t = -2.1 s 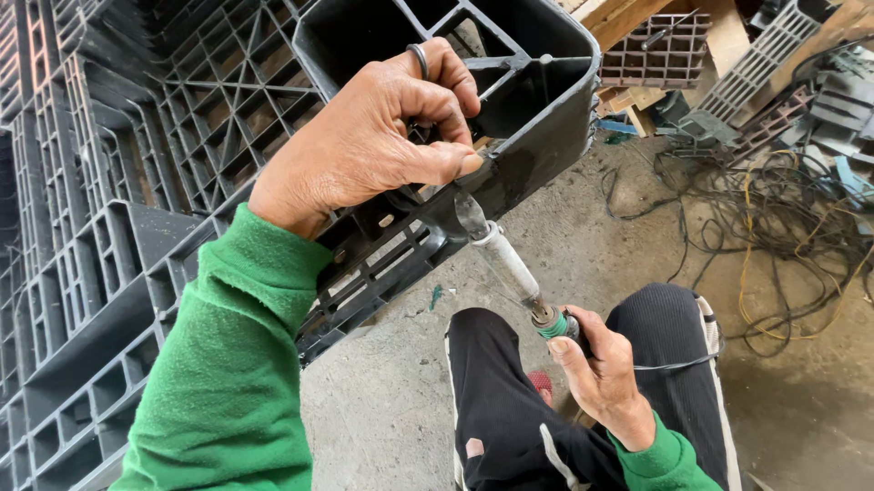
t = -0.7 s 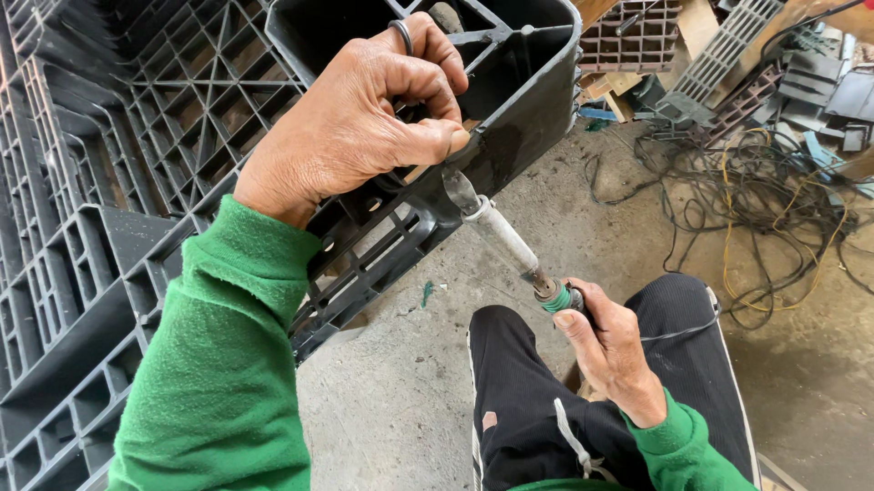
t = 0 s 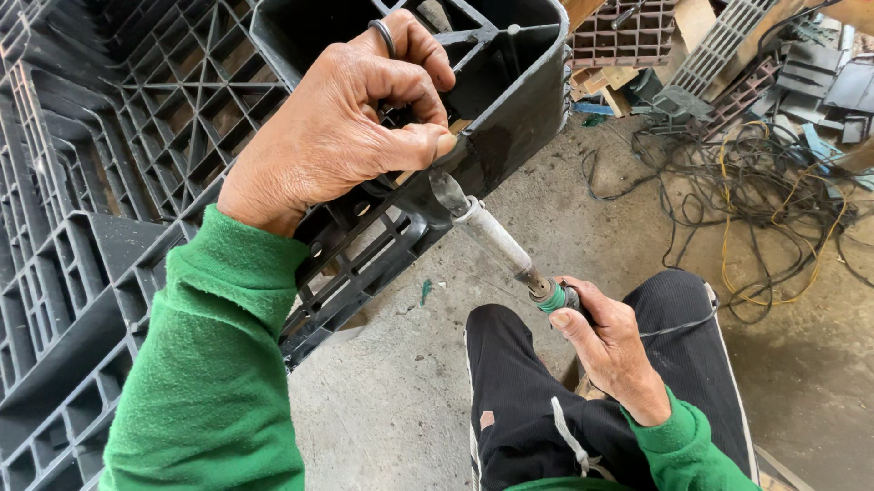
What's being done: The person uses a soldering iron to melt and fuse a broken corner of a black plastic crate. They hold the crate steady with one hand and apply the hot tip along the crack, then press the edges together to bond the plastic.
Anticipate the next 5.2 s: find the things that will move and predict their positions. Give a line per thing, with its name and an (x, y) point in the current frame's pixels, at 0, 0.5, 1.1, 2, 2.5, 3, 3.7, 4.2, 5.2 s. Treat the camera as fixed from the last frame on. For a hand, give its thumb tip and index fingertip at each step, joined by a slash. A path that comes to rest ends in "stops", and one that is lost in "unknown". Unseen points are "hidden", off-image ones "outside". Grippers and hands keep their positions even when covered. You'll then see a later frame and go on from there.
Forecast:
soldering iron with green and black handle: (522, 266) (527, 278) (523, 271) (591, 213) (535, 200) (555, 242) (513, 276) (522, 288) (529, 284)
right hand: (554, 314)/(553, 287) (557, 323)/(558, 296) (549, 315)/(549, 292) (584, 256)/(584, 249) (555, 253)/(552, 248) (567, 297)/(562, 286) (549, 327)/(544, 305) (554, 334)/(556, 308) (553, 318)/(549, 297)

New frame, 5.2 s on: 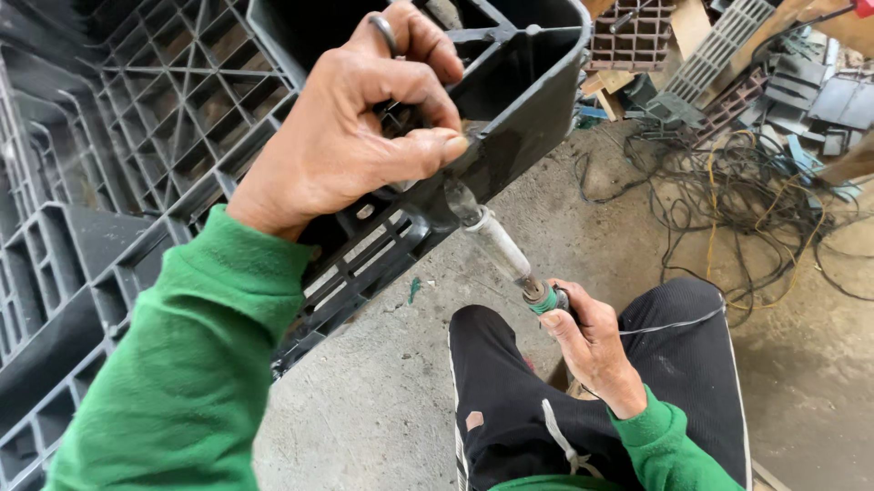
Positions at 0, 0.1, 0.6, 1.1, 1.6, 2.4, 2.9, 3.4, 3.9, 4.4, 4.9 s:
soldering iron with green and black handle: (523, 276) (521, 274) (522, 274) (520, 268) (534, 280) (533, 272) (531, 263) (532, 264) (537, 253) (537, 257) (531, 258)
left hand: (452, 150)/(445, 144) (450, 148)/(448, 137) (451, 148)/(466, 137) (441, 148)/(454, 142) (435, 135)/(443, 132) (364, 8)/(363, 48) (422, 80)/(431, 61) (445, 70)/(436, 56) (469, 194)/(486, 145) (475, 177)/(518, 142) (454, 184)/(496, 155)
right hand: (546, 311)/(542, 290) (547, 312)/(543, 290) (546, 311)/(537, 290) (550, 307)/(538, 290) (555, 315)/(554, 306) (555, 311)/(555, 299) (549, 296)/(542, 282) (553, 305)/(543, 298) (561, 294)/(554, 291) (556, 295)/(556, 297) (553, 294)/(560, 298)

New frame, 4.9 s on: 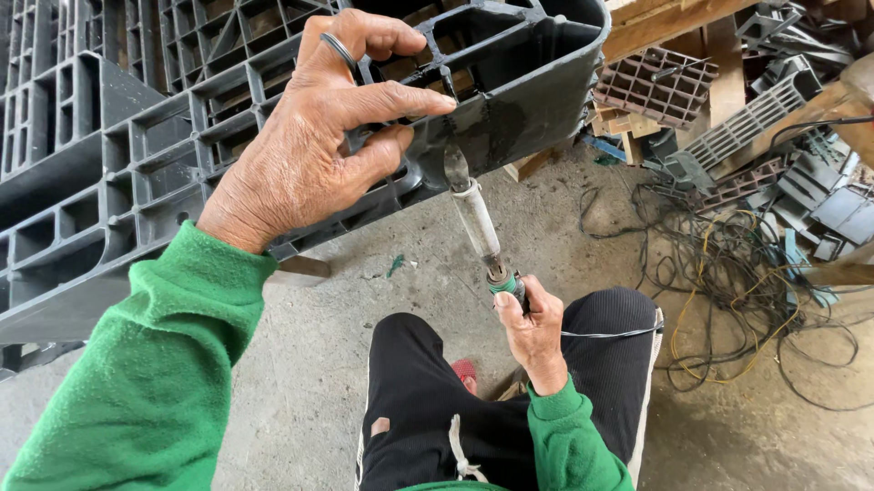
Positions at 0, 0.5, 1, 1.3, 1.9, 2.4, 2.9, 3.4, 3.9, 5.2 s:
soldering iron with green and black handle: (489, 252) (493, 248) (491, 242) (514, 231) (513, 253) (496, 254) (505, 269) (501, 267) (499, 260) (602, 214)
left hand: (398, 139)/(439, 119) (412, 139)/(449, 122) (403, 139)/(440, 95) (385, 150)/(399, 97) (371, 168)/(378, 133) (433, 134)/(437, 109) (424, 144)/(445, 126) (423, 148)/(439, 138) (424, 153)/(441, 138) (416, 147)/(431, 133)
right hand: (498, 292)/(507, 299) (503, 289)/(508, 292) (505, 285)/(503, 292) (524, 280)/(517, 285) (521, 298)/(513, 299) (511, 302)/(505, 309) (515, 312)/(514, 316) (513, 310)/(517, 316) (514, 301)/(511, 307) (642, 262)/(688, 237)

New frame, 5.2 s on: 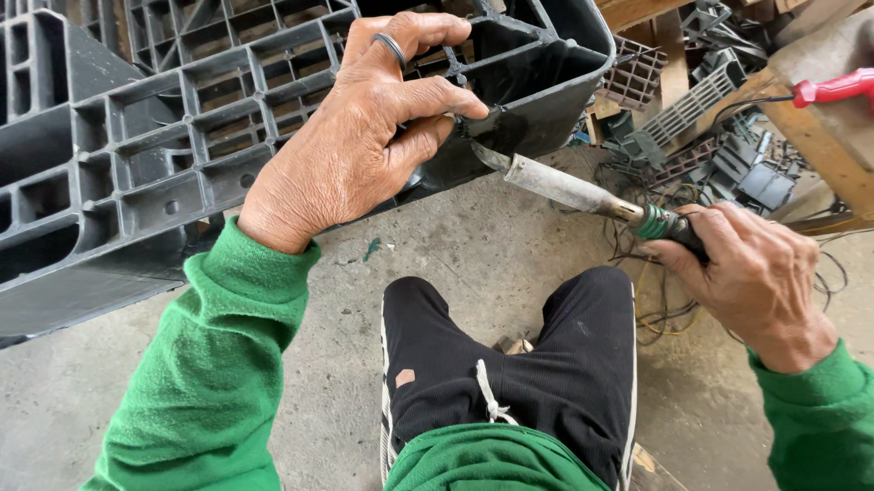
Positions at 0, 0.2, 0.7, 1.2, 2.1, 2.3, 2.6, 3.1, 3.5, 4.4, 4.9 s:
soldering iron with green and black handle: (608, 205) (615, 200) (611, 199) (611, 204) (602, 205) (604, 206) (604, 208) (522, 258) (538, 333) (519, 282) (507, 280)
left hand: (451, 134)/(469, 120) (449, 136)/(468, 118) (440, 133)/(466, 111) (436, 133)/(465, 117) (419, 140)/(458, 120) (418, 139)/(455, 123) (424, 136)/(457, 119) (428, 122)/(448, 88) (470, 72)/(482, 58) (513, 136)/(513, 130) (501, 168)/(502, 154)
right hand: (647, 249)/(689, 224) (658, 248)/(704, 215) (655, 247)/(700, 210) (648, 253)/(688, 222) (644, 256)/(684, 228) (643, 252)/(688, 229) (638, 252)/(684, 227) (543, 317)/(551, 294) (514, 395)/(539, 351) (505, 326)/(526, 294) (492, 322)/(516, 290)

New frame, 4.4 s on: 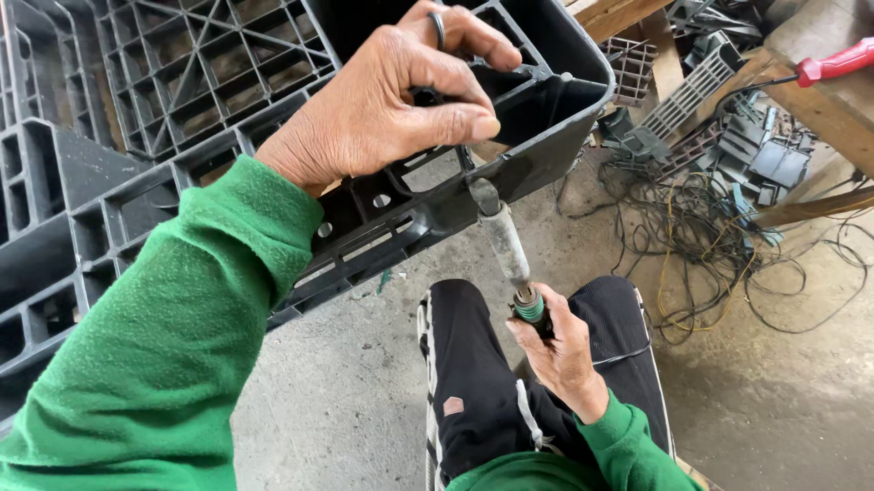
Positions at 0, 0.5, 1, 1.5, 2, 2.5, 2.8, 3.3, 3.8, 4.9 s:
left hand: (489, 138)/(488, 133) (482, 170)/(482, 157) (482, 166)/(470, 162) (493, 132)/(479, 158) (493, 135)/(479, 156) (494, 136)/(481, 157) stops
right hand: (511, 322)/(527, 288) (498, 319)/(517, 285) (505, 321)/(515, 287) (501, 315)/(517, 279) (494, 322)/(513, 283) (493, 322)/(514, 285) (494, 322)/(514, 284) (497, 322)/(516, 286) stops

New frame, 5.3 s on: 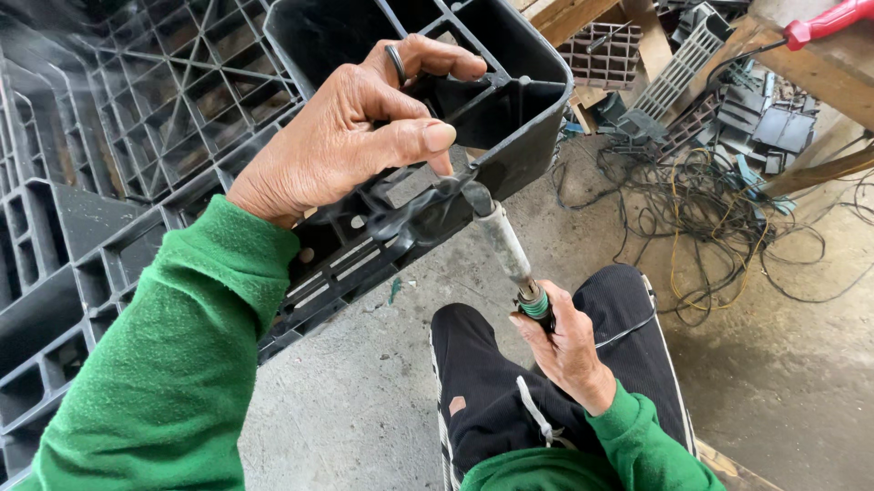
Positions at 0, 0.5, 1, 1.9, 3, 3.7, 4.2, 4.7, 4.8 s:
soldering iron with green and black handle: (523, 277) (514, 278) (511, 285) (502, 279) (493, 297) (491, 300) (492, 299) (479, 352) (484, 346)
left hand: (448, 148)/(452, 167) (445, 151)/(455, 164) (445, 155)/(455, 167) (454, 156)/(462, 168) (449, 139)/(456, 164) (453, 154)/(459, 172) (453, 145)/(461, 169) (413, 51)/(443, 97) (410, 45)/(441, 95)
right hand: (514, 318)/(530, 286) (509, 318)/(527, 281) (508, 326)/(520, 290) (496, 322)/(515, 286) (496, 335)/(503, 307) (494, 341)/(496, 314) (496, 340)/(501, 307) (537, 401)/(479, 410) (541, 392)/(483, 414)

